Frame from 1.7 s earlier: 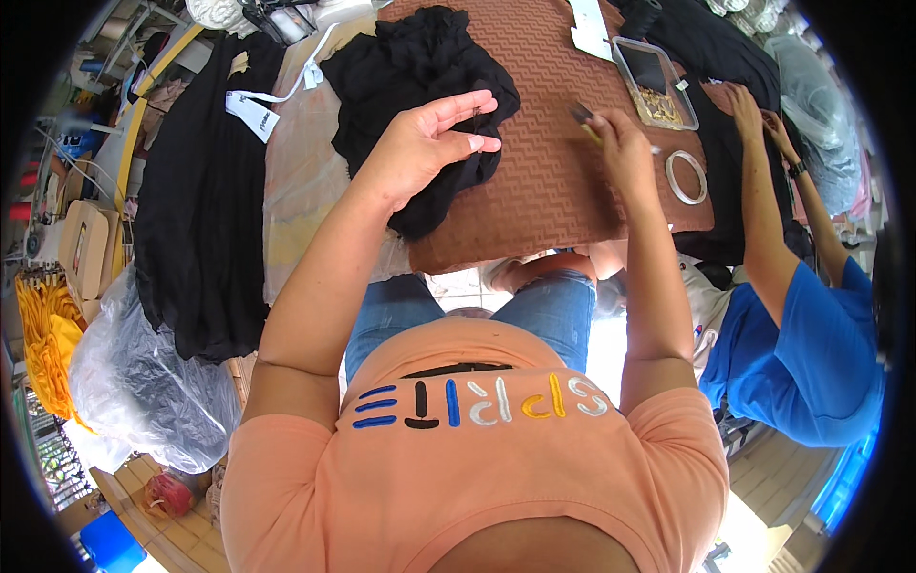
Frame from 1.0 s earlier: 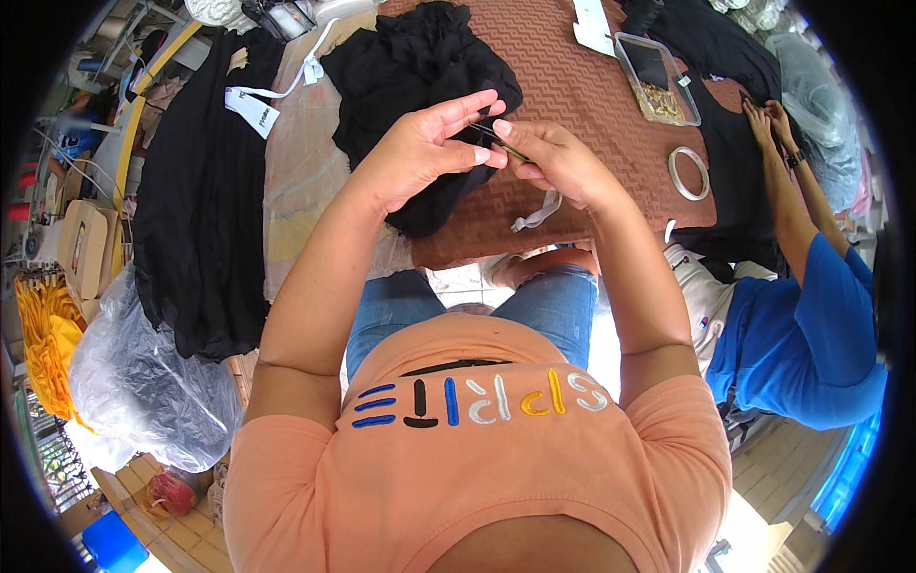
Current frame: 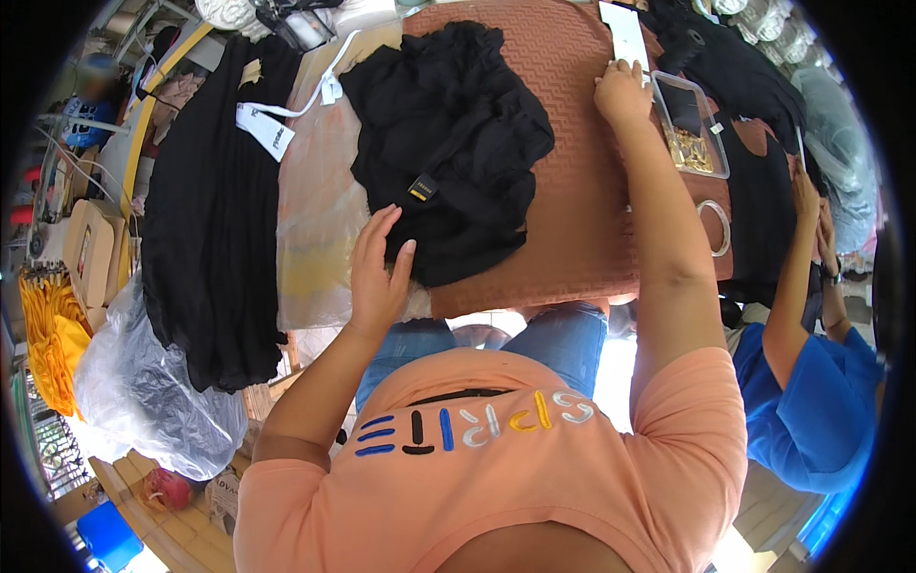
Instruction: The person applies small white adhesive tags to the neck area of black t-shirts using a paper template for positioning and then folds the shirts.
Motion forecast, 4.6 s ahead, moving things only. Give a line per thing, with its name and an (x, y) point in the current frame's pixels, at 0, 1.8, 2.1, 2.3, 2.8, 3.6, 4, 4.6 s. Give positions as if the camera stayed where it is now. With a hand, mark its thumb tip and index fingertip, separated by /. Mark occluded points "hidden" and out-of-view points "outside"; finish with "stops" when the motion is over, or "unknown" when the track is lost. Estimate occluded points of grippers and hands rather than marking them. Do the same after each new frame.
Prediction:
black t-shirt: (449, 150) (415, 160) (412, 185) (410, 218) (406, 292) (473, 210) (462, 213) (438, 197)
left hand: (409, 245)/(397, 215) (226, 105)/(234, 92) unknown
right hand: (596, 80)/(609, 62) (726, 31)/(715, 19) unknown

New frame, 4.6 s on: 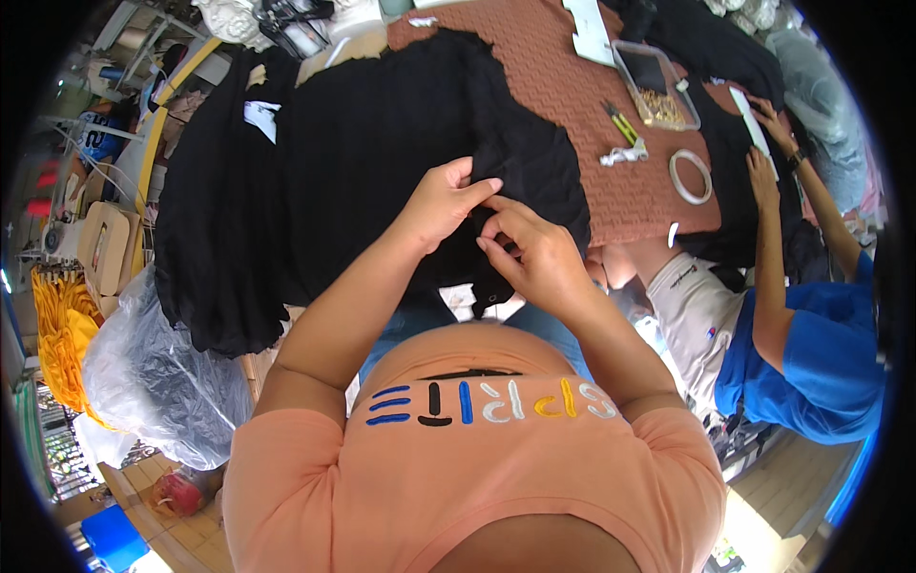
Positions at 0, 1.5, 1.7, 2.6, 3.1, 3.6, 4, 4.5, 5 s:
black t-shirt: (422, 158) (428, 216) (443, 226) (477, 214) (473, 210) (463, 209) (454, 220) (464, 219) (469, 208)
left hand: (497, 174)/(497, 176) (304, 155)/(273, 114) (353, 185)/(334, 153) (500, 154)/(481, 166) (514, 137)/(516, 139) (512, 141)/(524, 136) (516, 128)/(518, 142) (478, 119)/(477, 121) (503, 213)/(494, 180)
right hand: (494, 239)/(499, 229) (599, 103)/(640, 94) (516, 153)/(520, 125) (585, 153)/(588, 148) (580, 176)/(584, 165) (549, 181)/(550, 165) (534, 197)/(519, 206) (573, 160)/(573, 152) (636, 116)/(646, 95)

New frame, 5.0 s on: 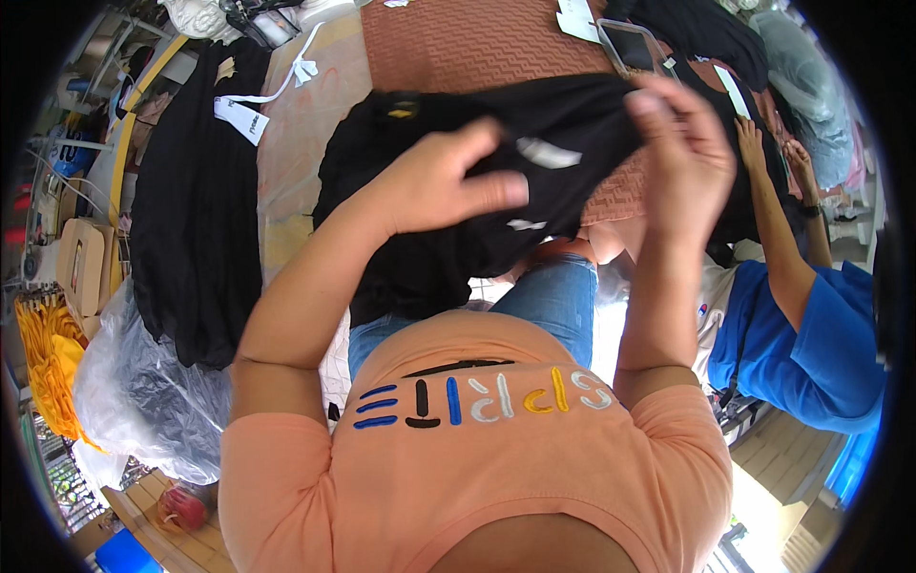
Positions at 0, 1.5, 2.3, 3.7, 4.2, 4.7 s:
black t-shirt: (465, 193) (459, 165) (426, 181) (399, 173) (401, 195) (403, 220)
left hand: (501, 198)/(489, 163) (464, 54)/(461, 60) (336, 67)/(340, 65) (211, 107)/(211, 94) unknown
right hand: (645, 96)/(655, 75) (547, 59)/(551, 50) (507, 44)/(510, 37) (584, 22)/(575, 14) unknown

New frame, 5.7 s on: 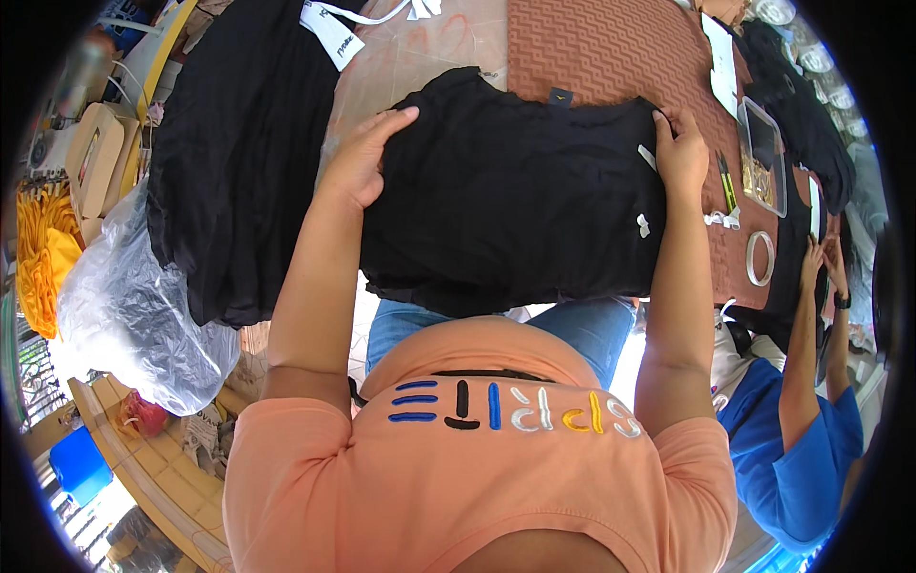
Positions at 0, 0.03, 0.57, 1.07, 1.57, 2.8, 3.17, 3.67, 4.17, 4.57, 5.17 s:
black t-shirt: (512, 198) (514, 198) (504, 197) (521, 206) (521, 203) (542, 246) outside (585, 342) (564, 228) (513, 192) (547, 184)
left hand: (412, 108)/(414, 112) (409, 103)/(415, 105) (374, 86)/(359, 62) (455, 124)/(451, 105) (473, 138)/(464, 125) (262, 11)/outside unknown
right hand: (658, 115)/(663, 116) (658, 115)/(664, 117) (657, 115)/(663, 116) (659, 118)/(664, 115) (659, 116)/(664, 113) (791, 229)/(802, 225) unknown

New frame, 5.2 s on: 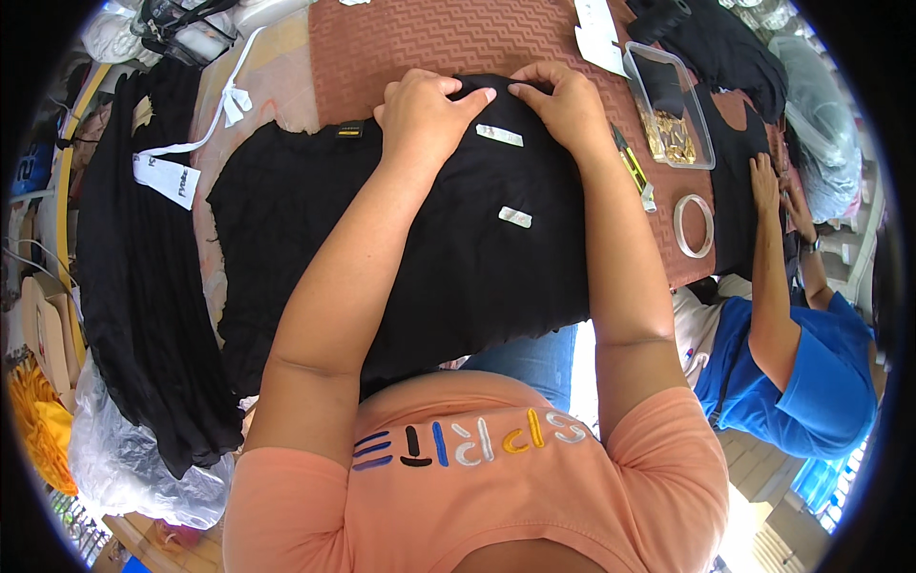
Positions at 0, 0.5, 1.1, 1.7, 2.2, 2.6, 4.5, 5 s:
black t-shirt: (422, 236) (429, 235) (421, 244) (407, 256) (386, 243) (369, 238) hidden (393, 245)
left hand: (491, 90)/(452, 94) (469, 75)/(456, 80) (506, 117)/(520, 90) (503, 124)/(506, 79) (253, 136)/(246, 127) (203, 113)/(201, 109) unknown
right hand: (515, 90)/(517, 81) (532, 85)/(530, 74) (535, 86)/(535, 75) (501, 125)/(516, 87) (527, 74)/(530, 66) (541, 42)/(553, 40) unknown

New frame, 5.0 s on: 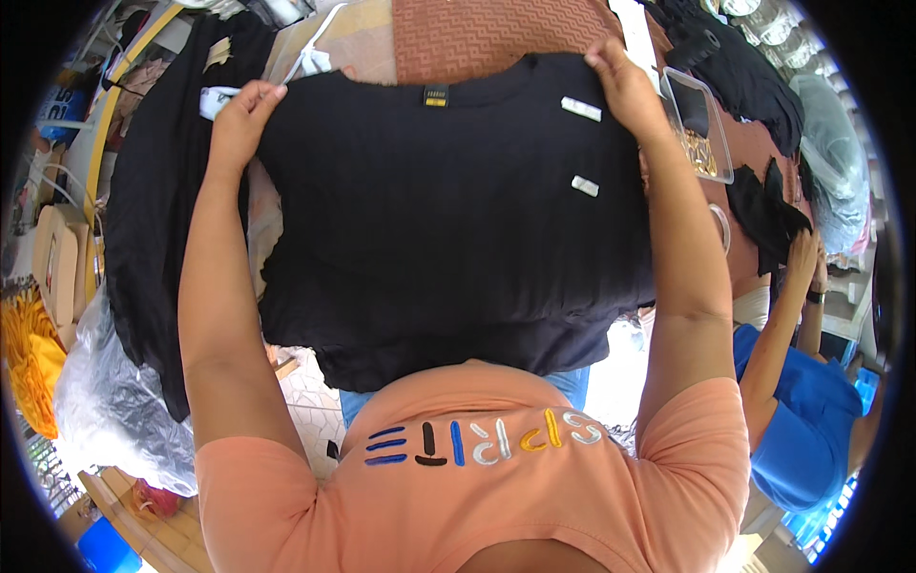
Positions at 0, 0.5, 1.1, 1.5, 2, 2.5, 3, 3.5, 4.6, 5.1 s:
black t-shirt: (451, 222) (474, 213) (464, 224) stops
white paper template: (637, 36) (637, 36) (637, 36) (653, 40) (552, 218) (534, 204) (530, 195) (523, 183) (515, 178) (511, 176)
left hand: (281, 93)/(276, 100) (440, 86)/(434, 54) (548, 138)/(539, 85) (537, 131)/(528, 81) (501, 297)/(503, 237) (518, 310)/(517, 262) (520, 298)/(516, 253) (515, 289)/(511, 244) (502, 282)/(500, 240) unknown
right hand: (590, 61)/(594, 57) (570, 83)/(573, 79) (614, 78)/(618, 52) (665, 71)/(658, 56) (540, 265)/(556, 206) (533, 186)/(545, 152) (532, 160)/(537, 133) (525, 141)/(529, 114) (523, 139)/(521, 112) (521, 138)/(519, 111)

